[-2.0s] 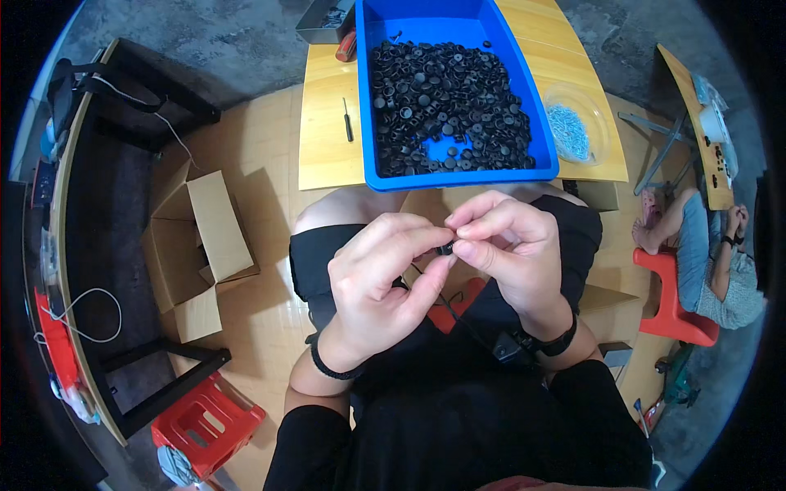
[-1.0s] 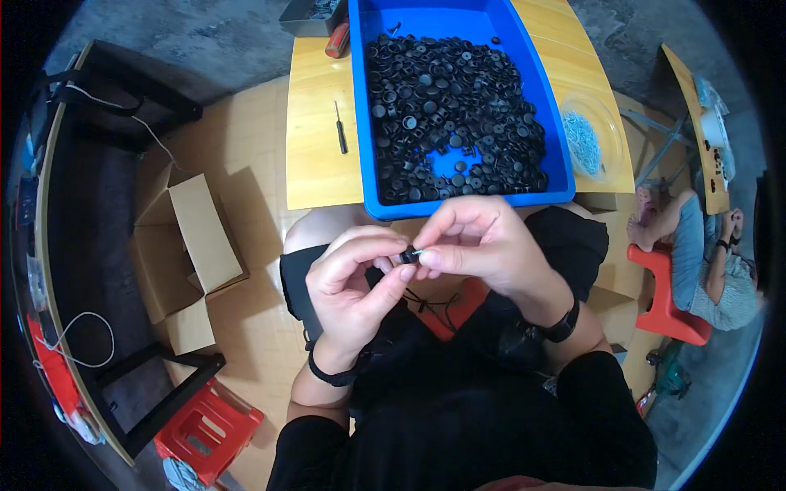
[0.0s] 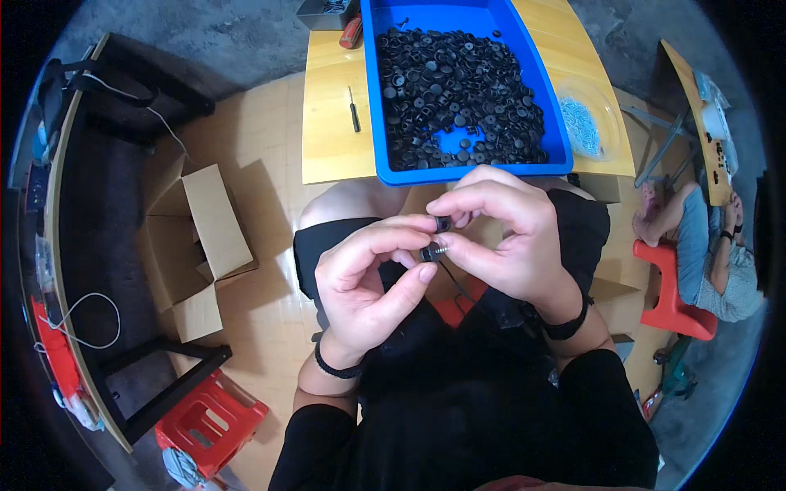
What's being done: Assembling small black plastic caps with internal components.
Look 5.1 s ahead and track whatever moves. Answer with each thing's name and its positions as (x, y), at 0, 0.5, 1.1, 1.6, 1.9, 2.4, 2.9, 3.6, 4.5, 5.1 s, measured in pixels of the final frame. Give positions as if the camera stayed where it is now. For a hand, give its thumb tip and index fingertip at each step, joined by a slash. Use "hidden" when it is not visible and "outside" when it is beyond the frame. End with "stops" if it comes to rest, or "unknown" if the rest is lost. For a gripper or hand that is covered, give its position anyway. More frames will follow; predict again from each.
small black plastic cap: (430, 252) (443, 289) (463, 303) (462, 294) (473, 295) (474, 321) (483, 285) hidden hidden hidden
small metal spring: (442, 249) (458, 287) hidden hidden hidden hidden hidden hidden hidden hidden
round black plastic housing: (442, 223) (484, 277) (480, 295) (476, 287) (483, 293) (478, 308) (484, 276) hidden hidden hidden
small black plastic cap: hidden hidden hidden hidden hidden hidden hidden (442, 127) (446, 137) (445, 157)
left hand: (430, 266)/(425, 238) (440, 305)/(435, 277) (458, 313)/(454, 291) (459, 307)/(454, 284) (462, 306)/(462, 291) (482, 323)/(480, 265) (483, 293)/(485, 250) (439, 131)/(446, 118) (446, 148)/(451, 132) (447, 173)/(453, 147)
right hand: (443, 235)/(440, 208) (482, 300)/(482, 255) (476, 318)/(481, 280) (480, 309)/(478, 269) (484, 306)/(480, 279) (484, 319)/(477, 297) (493, 294)/(484, 266) (641, 137)/(643, 130) (580, 117)/(576, 109) (564, 124)/(565, 120)

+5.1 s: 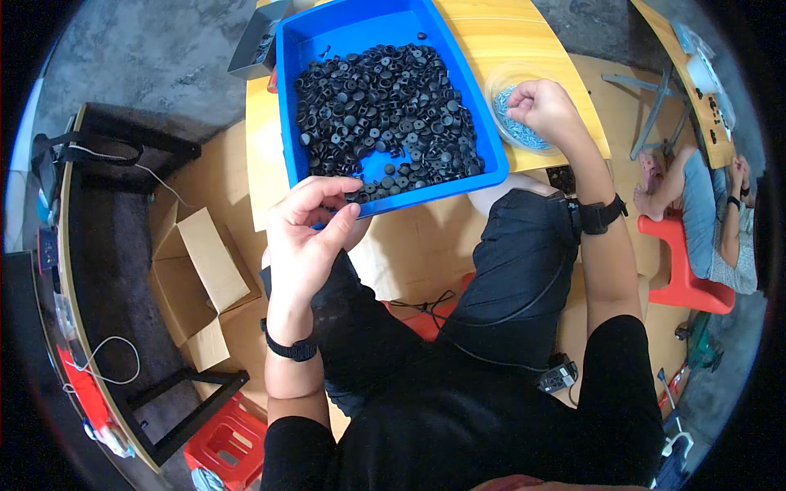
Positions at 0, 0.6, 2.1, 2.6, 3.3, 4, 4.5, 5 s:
small black plastic cap: (351, 196) (385, 228) (360, 275) (318, 266) (293, 264) (299, 269) (328, 302) (344, 316)
small metal spring: hidden hidden hidden (316, 264) (299, 263) (307, 267) (338, 301) (352, 313)
round black plastic housing: hidden hidden hidden hidden hidden (341, 192) (354, 276) (365, 314)
left hand: (356, 211)/(357, 185) (386, 242)/(386, 206) (360, 282)/(352, 267) (322, 278)/(307, 257) (293, 274)/(285, 257) (298, 281)/(290, 259) (328, 316)/(313, 290) (338, 328)/(333, 302)
right hand: (513, 116)/(514, 111) (509, 120)/(505, 117) (368, 271)/(363, 264) (321, 257)/(317, 243) (330, 169)/(334, 160) (344, 189)/(336, 180) (366, 286)/(344, 259) (377, 319)/(360, 299)

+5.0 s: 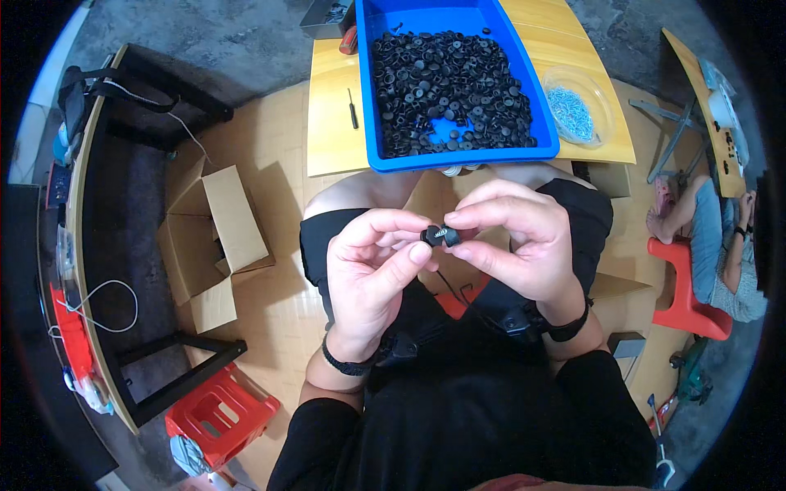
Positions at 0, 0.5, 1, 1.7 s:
small black plastic cap: (431, 236) (432, 241) (442, 254) (447, 259)
small metal spring: (441, 233) (444, 240) (448, 251) hidden
left hand: (422, 249)/(422, 221) (427, 257)/(418, 226) (438, 267)/(430, 243) (439, 272)/(433, 248)
right hand: (460, 246)/(453, 218) (461, 252)/(457, 216) (459, 263)/(455, 223) (460, 266)/(454, 227)

